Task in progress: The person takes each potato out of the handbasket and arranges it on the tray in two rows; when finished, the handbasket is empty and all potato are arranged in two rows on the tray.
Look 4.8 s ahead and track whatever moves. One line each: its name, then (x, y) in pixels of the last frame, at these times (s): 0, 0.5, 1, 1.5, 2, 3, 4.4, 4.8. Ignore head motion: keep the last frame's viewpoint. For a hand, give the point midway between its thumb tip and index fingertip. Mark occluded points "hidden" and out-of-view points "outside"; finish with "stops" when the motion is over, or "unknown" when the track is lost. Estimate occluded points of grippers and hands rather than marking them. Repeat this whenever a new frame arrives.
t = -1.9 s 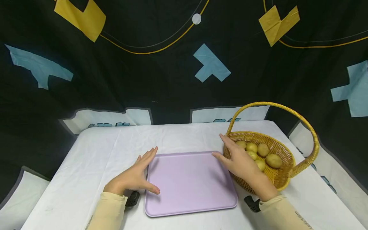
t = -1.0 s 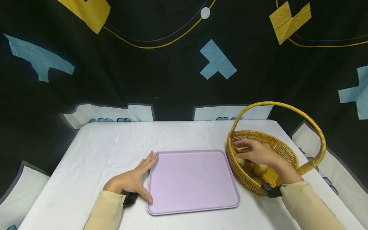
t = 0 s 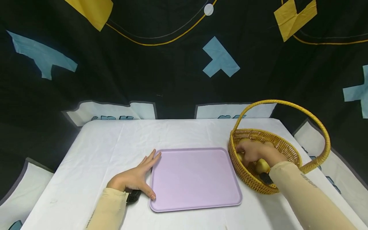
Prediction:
small round potato: (240, 157) (240, 156) (243, 151) (229, 149) (195, 158) (167, 158) stops
right hand: (234, 159) (233, 157) (234, 150) (220, 151) (188, 160) (160, 159) (159, 160) (170, 155)

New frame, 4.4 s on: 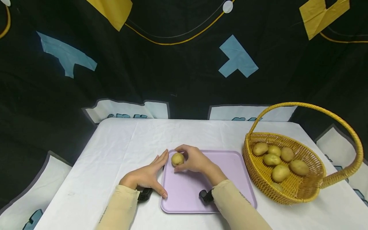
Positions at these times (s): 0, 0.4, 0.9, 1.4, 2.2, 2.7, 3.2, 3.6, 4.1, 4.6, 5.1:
lumpy yellow-green potato: (271, 160) (271, 160) (271, 160) (271, 160) (271, 160) (268, 162) (270, 155) (262, 151) (236, 148) (208, 154) (197, 158)
right hand: (171, 160) (182, 156) (216, 147) (250, 149) (263, 159) (260, 163) (261, 155) (254, 150) (229, 148) (202, 155) (190, 159)

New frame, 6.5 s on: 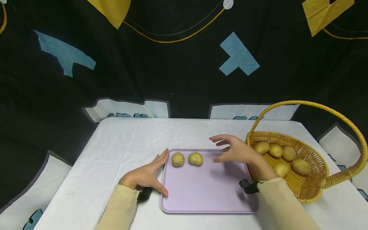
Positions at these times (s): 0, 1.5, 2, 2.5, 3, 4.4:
tan oval potato: (262, 148) (262, 148) (258, 152) (257, 153) (262, 150) (225, 153)
right hand: (207, 149) (254, 147) (249, 150) (247, 154) (250, 150) (215, 155)

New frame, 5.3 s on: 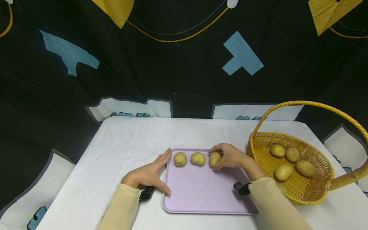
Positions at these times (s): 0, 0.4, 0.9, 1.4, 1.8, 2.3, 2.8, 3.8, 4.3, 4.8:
large yellow oval potato: (283, 172) (283, 172) (283, 172) (283, 172) (283, 172) (283, 172) (283, 172) (281, 172) (282, 171) (277, 161)
right hand: (206, 161) (207, 160) (209, 160) (222, 153) (241, 152) (265, 158) (275, 165) (275, 173) (273, 172) (265, 162)

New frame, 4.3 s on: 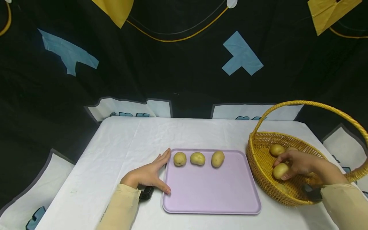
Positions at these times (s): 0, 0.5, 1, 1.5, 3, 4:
large yellow oval potato: (281, 171) (276, 161) (263, 154) (245, 156) (232, 162) (232, 162)
right hand: (273, 172) (265, 162) (252, 153) (235, 157) (222, 159) (253, 153)

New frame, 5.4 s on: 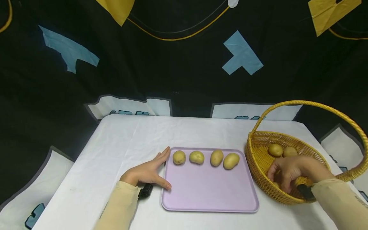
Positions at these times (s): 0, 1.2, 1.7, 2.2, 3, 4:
small round potato: hidden (271, 160) (261, 150) (231, 159) (189, 179) (178, 177)
right hand: (273, 186) (261, 160) (251, 149) (223, 158) (181, 179) (173, 178)

